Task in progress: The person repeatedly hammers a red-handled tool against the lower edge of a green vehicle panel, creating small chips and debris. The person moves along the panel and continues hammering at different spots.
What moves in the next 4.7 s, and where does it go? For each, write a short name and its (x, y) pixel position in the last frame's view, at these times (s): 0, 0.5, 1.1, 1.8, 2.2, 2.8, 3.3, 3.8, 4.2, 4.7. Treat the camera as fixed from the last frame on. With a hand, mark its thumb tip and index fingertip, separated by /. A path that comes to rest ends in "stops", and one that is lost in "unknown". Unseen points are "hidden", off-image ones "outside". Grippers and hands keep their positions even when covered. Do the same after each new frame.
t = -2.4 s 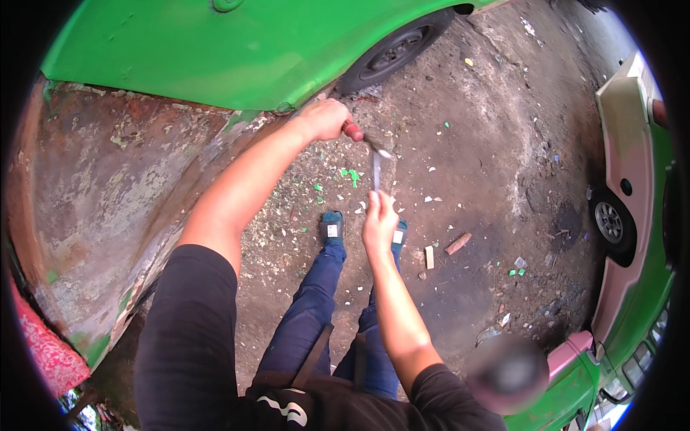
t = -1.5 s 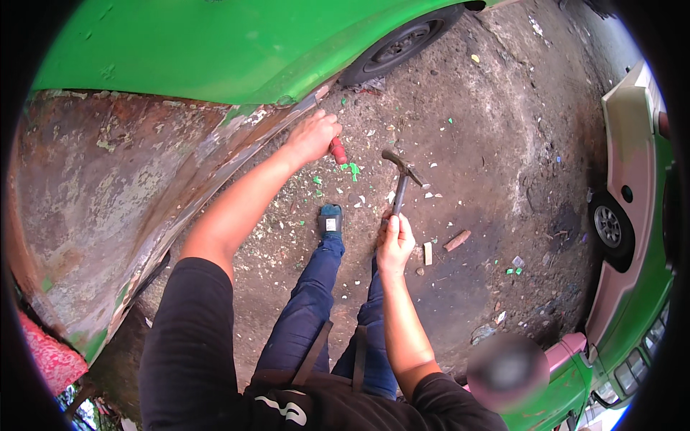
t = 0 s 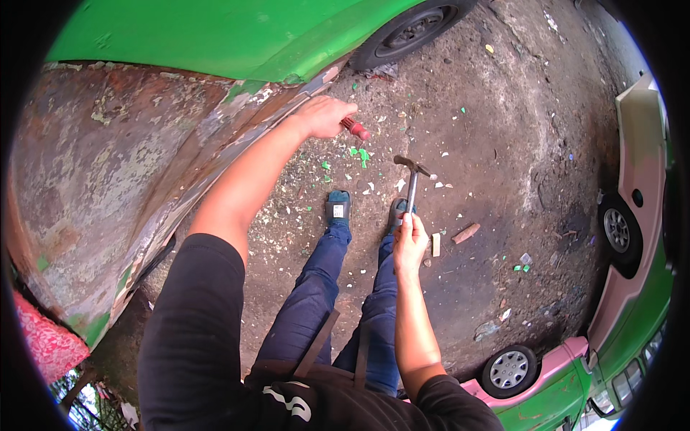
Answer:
red-handled screwdriver: (349, 124) (359, 122) (365, 101) (345, 125) (364, 112) (366, 103) (364, 108) stops
metal hammer: (411, 196) (418, 193) (419, 158) (410, 157) (424, 167) (427, 156) (425, 154) (406, 133) (399, 144) (404, 143)
left hand: (340, 125)/(343, 117) (355, 123)/(351, 121) (363, 107)/(359, 106) (341, 125)/(340, 122) (356, 113)/(359, 113) (362, 105)/(362, 105) (359, 109)/(358, 109) stops
right hand: (406, 216)/(397, 216) (413, 211)/(404, 212) (400, 177)/(410, 161) (407, 175)/(412, 161) (419, 186)/(423, 174) (410, 167)/(415, 156) (419, 169)/(422, 158) (411, 154)/(415, 144) (400, 160)/(403, 149) (404, 158)/(408, 147)

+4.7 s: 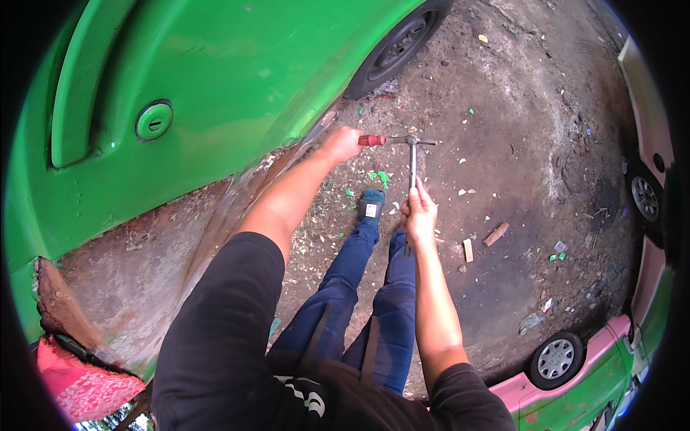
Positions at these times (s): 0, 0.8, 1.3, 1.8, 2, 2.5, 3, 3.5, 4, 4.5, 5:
red-handled screwdriver: (365, 140) (362, 153) (356, 152) (348, 173) (351, 168) (346, 165) (337, 190) (358, 168) (360, 158) (358, 140) (364, 153)
metal hammer: (413, 172) (440, 178) (439, 206) (427, 190) (424, 193) (423, 213) (400, 206) (426, 208) (428, 205) (431, 194) (428, 197)
left hand: (362, 141)/(362, 142) (362, 153)/(360, 150) (360, 145)/(354, 146) (356, 165)/(343, 167) (360, 160)/(347, 162) (348, 162)/(347, 162) (343, 182)/(337, 184) (358, 167)/(353, 164) (359, 159)/(359, 157) (357, 142)/(356, 140) (360, 154)/(356, 152)
right hand: (415, 188)/(418, 174) (439, 194)/(439, 182) (415, 220)/(426, 201) (420, 215)/(429, 196) (417, 219)/(427, 200) (411, 236)/(422, 216) (395, 227)/(405, 209) (419, 230)/(426, 214) (422, 227)/(429, 211) (409, 213)/(418, 197) (422, 216)/(428, 201)

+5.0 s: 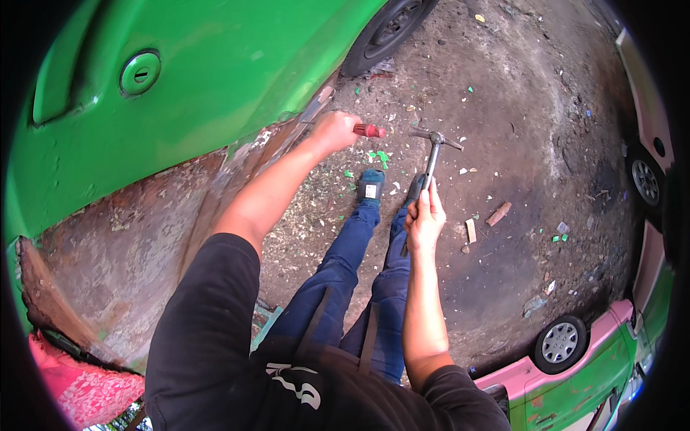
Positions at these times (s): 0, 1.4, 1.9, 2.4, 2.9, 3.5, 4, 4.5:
red-handled screwdriver: (361, 129) (346, 142) (365, 138) (366, 134) (363, 135) (334, 160) (312, 155) (320, 167)
metal hammer: (429, 170) (424, 160) (428, 176) (435, 178) (444, 178) (419, 184) (391, 194) (425, 198)
left hand: (357, 129)/(353, 129) (343, 142)/(342, 142) (361, 140)/(358, 139) (360, 136)/(357, 136) (360, 137)/(355, 136) (338, 155)/(333, 154) (319, 149)/(311, 152) (326, 162)/(319, 163)
right hand: (424, 190)/(430, 175) (419, 177)/(421, 164) (426, 191)/(427, 179) (431, 192)/(435, 181) (442, 191)/(445, 180) (418, 207)/(420, 191) (381, 212)/(394, 190) (421, 228)/(430, 203)

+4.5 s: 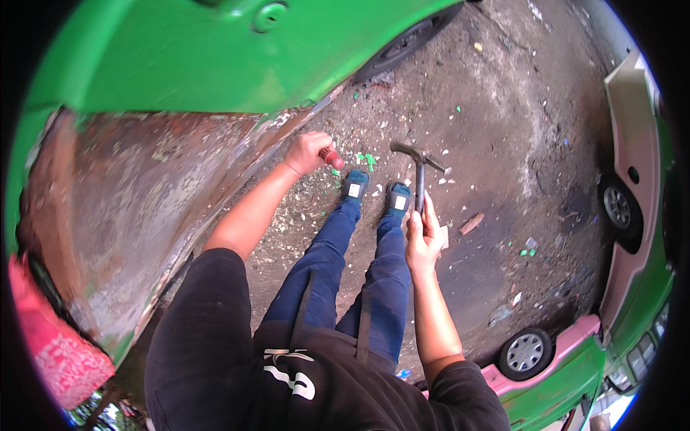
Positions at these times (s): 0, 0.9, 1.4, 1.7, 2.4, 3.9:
red-handled screwdriver: (328, 154) (337, 155) (332, 140) (335, 139) (332, 145) (340, 144)
metal hammer: (419, 191) (424, 182) (419, 197) (416, 193) (409, 179) (419, 176)
right hand: (414, 216)/(423, 196) (423, 205)/(421, 196) (416, 215)/(413, 208) (414, 211)/(412, 202) (400, 199)/(414, 181) (414, 194)/(424, 177)

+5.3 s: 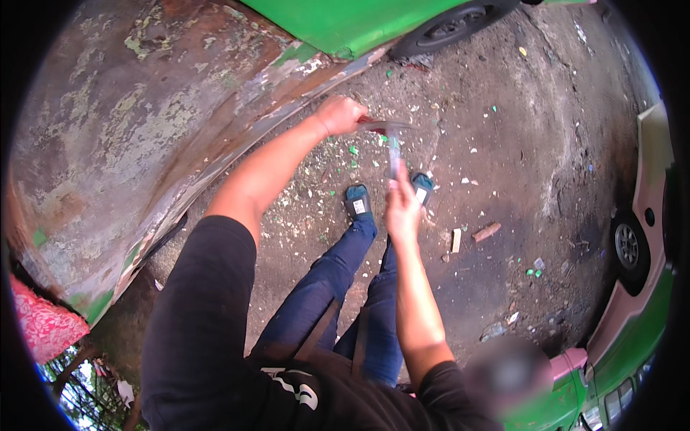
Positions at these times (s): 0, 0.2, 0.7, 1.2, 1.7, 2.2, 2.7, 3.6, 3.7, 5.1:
red-handled screwdriver: (365, 122) (358, 124) (363, 119) (352, 110) (363, 116) (361, 111) (367, 114) (362, 106) (361, 107) (353, 120)
metal hammer: (395, 162) (428, 172) (443, 174) (442, 172) (447, 166) (465, 171) (442, 166) (384, 172) (402, 175) (419, 178)
right hand: (403, 186)/(414, 167) (413, 195)/(427, 177) (436, 195)/(448, 177) (425, 193)/(442, 178) (440, 190)/(454, 172) (433, 180)/(451, 167) (433, 187)/(447, 170) (390, 188)/(403, 171) (391, 191)/(405, 173) (402, 196)/(422, 183)

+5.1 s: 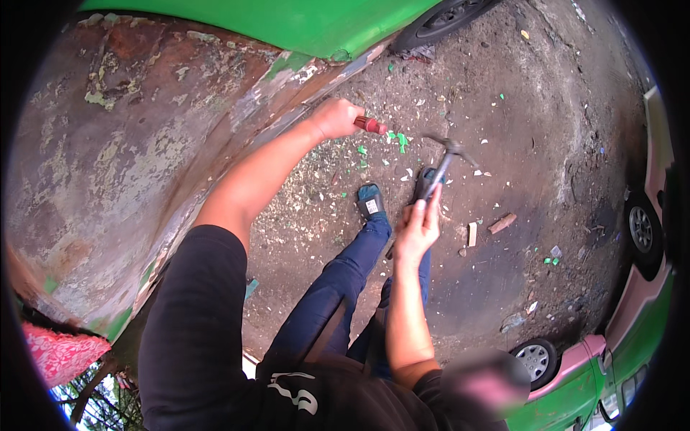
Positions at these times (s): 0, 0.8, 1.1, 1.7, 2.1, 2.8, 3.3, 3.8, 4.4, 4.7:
red-handled screwdriver: (362, 122) (332, 159) (333, 154) (340, 125) (342, 122) (345, 140) (347, 136) (330, 165) (248, 269) (236, 312)
metal hammer: (434, 181) (458, 191) (443, 193) (446, 189) (432, 187) (423, 198) (447, 193) (426, 192) (379, 281) (260, 279)
left hand: (361, 128)/(356, 126) (335, 154)/(329, 154) (331, 152)/(327, 151) (341, 132)/(335, 132) (339, 129)/(334, 131) (341, 142)/(335, 143) (341, 140)/(338, 139) (327, 166)/(324, 165) (256, 273)/(248, 267) (240, 312)/(236, 309)
right hand: (418, 201)/(438, 185) (448, 215)/(464, 194) (435, 220)/(451, 196) (428, 215)/(447, 190) (414, 215)/(433, 190) (414, 226)/(428, 202) (431, 221)/(451, 198) (416, 227)/(433, 199) (391, 305)/(397, 303) (285, 301)/(295, 296)

